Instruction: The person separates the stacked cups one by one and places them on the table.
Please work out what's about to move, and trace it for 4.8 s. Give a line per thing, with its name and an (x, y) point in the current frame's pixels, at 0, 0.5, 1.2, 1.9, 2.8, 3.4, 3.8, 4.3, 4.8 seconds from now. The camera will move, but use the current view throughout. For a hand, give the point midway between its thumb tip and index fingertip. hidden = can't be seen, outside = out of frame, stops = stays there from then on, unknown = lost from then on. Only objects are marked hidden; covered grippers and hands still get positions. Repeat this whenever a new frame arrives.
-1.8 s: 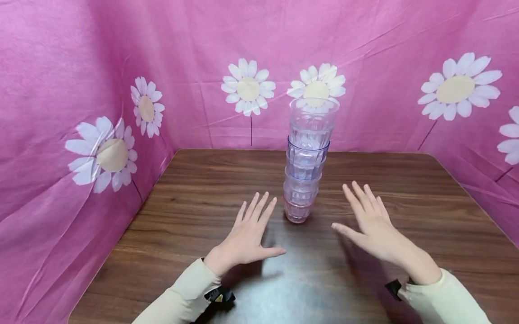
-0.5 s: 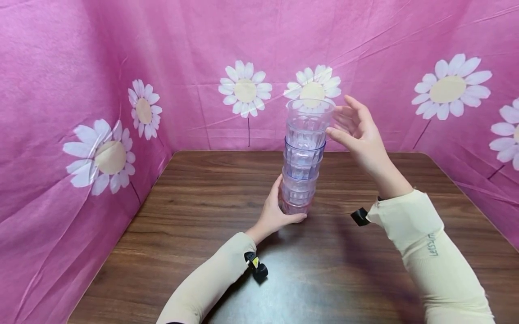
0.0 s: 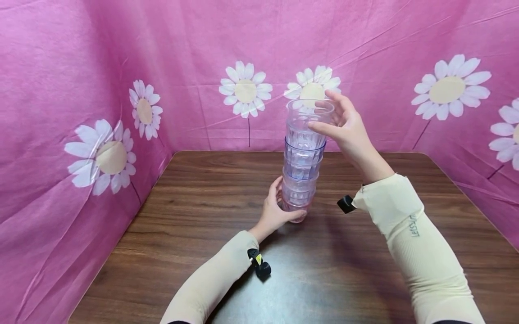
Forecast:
clear faceted plastic cup: (308, 122) (308, 122) (312, 109) (337, 86) (378, 100) (377, 127) (379, 143) (388, 156) (393, 170)
right hand: (326, 106) (321, 107) (328, 95) (358, 63) (404, 79) (398, 112) (397, 132) (404, 150) (410, 162)

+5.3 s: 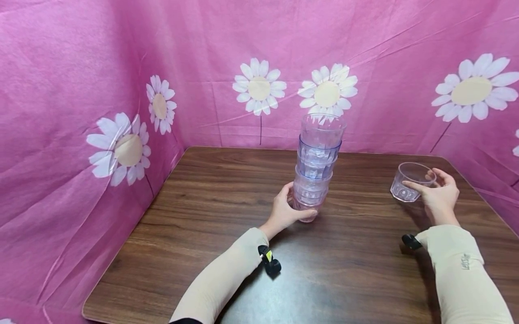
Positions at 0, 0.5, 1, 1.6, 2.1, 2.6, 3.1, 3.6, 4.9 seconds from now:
clear pinkish plastic cup: (321, 136) (321, 136) (321, 136) (321, 136) (321, 136) (321, 136) (321, 136) (322, 136) (330, 120)
right hand: (427, 176) (427, 178) (428, 178) (435, 159) (412, 142) (377, 137) (352, 134) (339, 127) (344, 111)

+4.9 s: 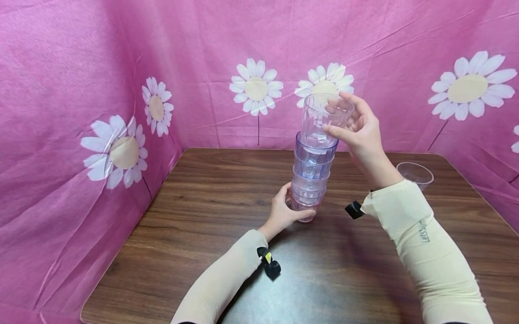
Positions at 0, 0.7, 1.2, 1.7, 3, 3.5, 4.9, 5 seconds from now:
clear pinkish plastic cup: (326, 120) (340, 107) (360, 108) (381, 122) (375, 169) (369, 179) (365, 181) (366, 182)
right hand: (340, 110) (358, 94) (379, 93) (402, 108) (391, 162) (384, 175) (379, 178) (380, 177)

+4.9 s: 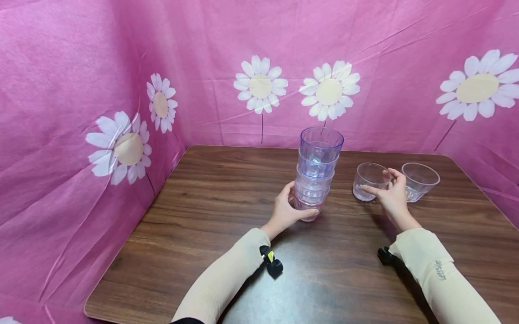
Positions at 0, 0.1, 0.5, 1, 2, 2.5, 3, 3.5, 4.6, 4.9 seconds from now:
blue translucent plastic cup: (319, 151) (319, 151) (319, 151) (319, 151) (319, 151) (319, 152) (318, 152) (320, 150) (327, 138) (332, 134)
right hand: (384, 178) (385, 177) (394, 164) (392, 146) (344, 139) (335, 140) (333, 140) (333, 138) (341, 128) (349, 125)

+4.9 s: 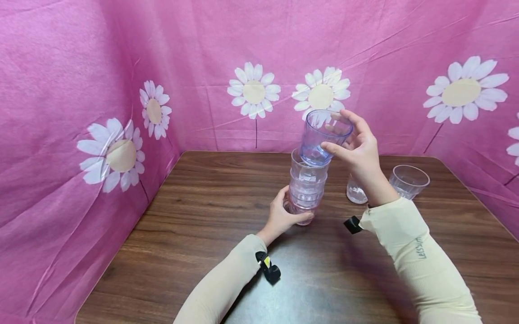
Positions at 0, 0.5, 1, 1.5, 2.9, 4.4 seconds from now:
blue translucent plastic cup: (324, 138) (336, 132) (353, 137) (366, 145) (388, 185) (419, 213)
right hand: (339, 128) (352, 122) (369, 126) (385, 137) (405, 182) (436, 210)

